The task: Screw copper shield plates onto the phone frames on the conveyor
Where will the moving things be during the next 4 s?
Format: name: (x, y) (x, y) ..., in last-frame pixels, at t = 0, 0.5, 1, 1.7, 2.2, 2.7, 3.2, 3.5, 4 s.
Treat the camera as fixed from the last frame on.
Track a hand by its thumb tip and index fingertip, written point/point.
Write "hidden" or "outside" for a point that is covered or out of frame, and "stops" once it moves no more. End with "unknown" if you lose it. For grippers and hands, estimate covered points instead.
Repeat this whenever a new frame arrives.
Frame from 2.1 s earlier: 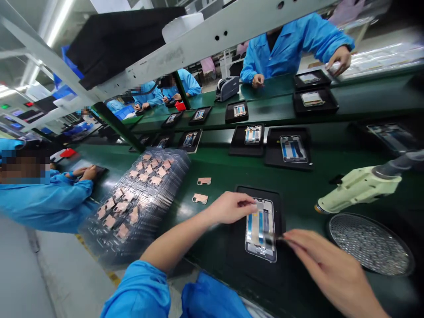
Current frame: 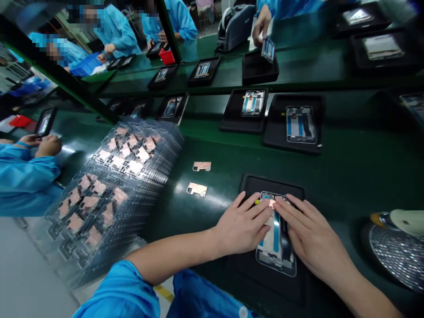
copper shield plate: (272, 203) (279, 203) (279, 203) (300, 214) stops
pale green electric screwdriver: (405, 221) (405, 221) outside outside outside outside (401, 237) (370, 227) (366, 224)
left hand: (270, 228)/(273, 210) (273, 204)/(271, 192) (269, 209)/(272, 194) (283, 212)/(288, 201) (284, 212)/(288, 200) (286, 214)/(289, 202) (303, 249)/(310, 223) (305, 251)/(308, 226) (304, 251)/(306, 228)
right hand: (293, 224)/(274, 203) (298, 223)/(287, 203) unknown

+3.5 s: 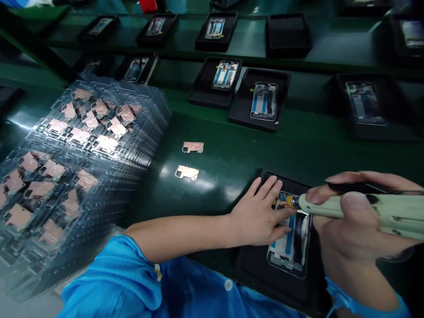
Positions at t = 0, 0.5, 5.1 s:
copper shield plate: (187, 173) (187, 173) (302, 180)
pale green electric screwdriver: (368, 210) (365, 206) outside
left hand: (290, 229)/(294, 207) (289, 230)/(291, 209) (271, 174)/(265, 169)
right hand: (338, 193)/(368, 175) (318, 190)/(347, 179) (322, 193)/(307, 184)

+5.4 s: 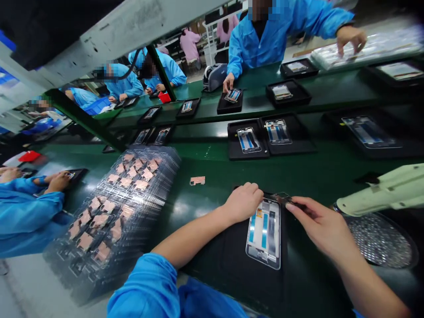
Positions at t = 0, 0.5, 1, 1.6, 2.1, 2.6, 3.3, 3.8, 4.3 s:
copper shield plate: (281, 198) (278, 200) (266, 214) (265, 219) (263, 220) (273, 215) (280, 218) stops
pale green electric screwdriver: (384, 190) (384, 190) (384, 190) (384, 190) (384, 190) (365, 182) (410, 215) (340, 207) (288, 201)
black tray with phone frame: (261, 234) (263, 242) stops
left hand: (262, 198)/(258, 199) (266, 204)/(264, 204) (273, 248)/(278, 240) (273, 250)/(272, 233) (274, 252)/(272, 232) (273, 234)/(268, 210) (279, 234)/(273, 209) (280, 235)/(277, 212) (282, 239)/(286, 221)
right hand: (287, 203)/(286, 200) (289, 206)/(286, 202) (277, 214)/(271, 212) (275, 221)/(265, 212) (274, 224)/(258, 210) (343, 183)/(374, 169) (372, 201)/(402, 189) unknown

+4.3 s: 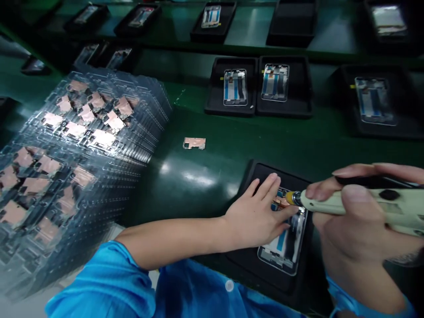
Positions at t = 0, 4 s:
pale green electric screwdriver: (368, 205) (411, 212)
left hand: (290, 225)/(297, 205) (267, 180)/(255, 177)

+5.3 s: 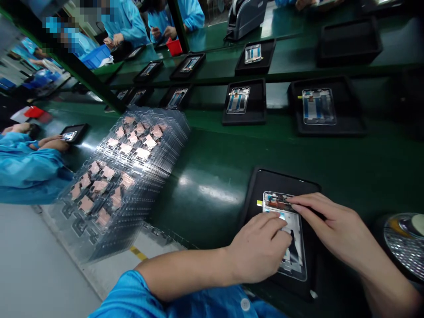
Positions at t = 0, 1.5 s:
copper shield plate: (280, 201) (291, 201)
pale green electric screwdriver: (419, 223) outside
left hand: (287, 242)/(285, 238) (283, 211)/(283, 195)
right hand: (297, 205)/(286, 202) outside

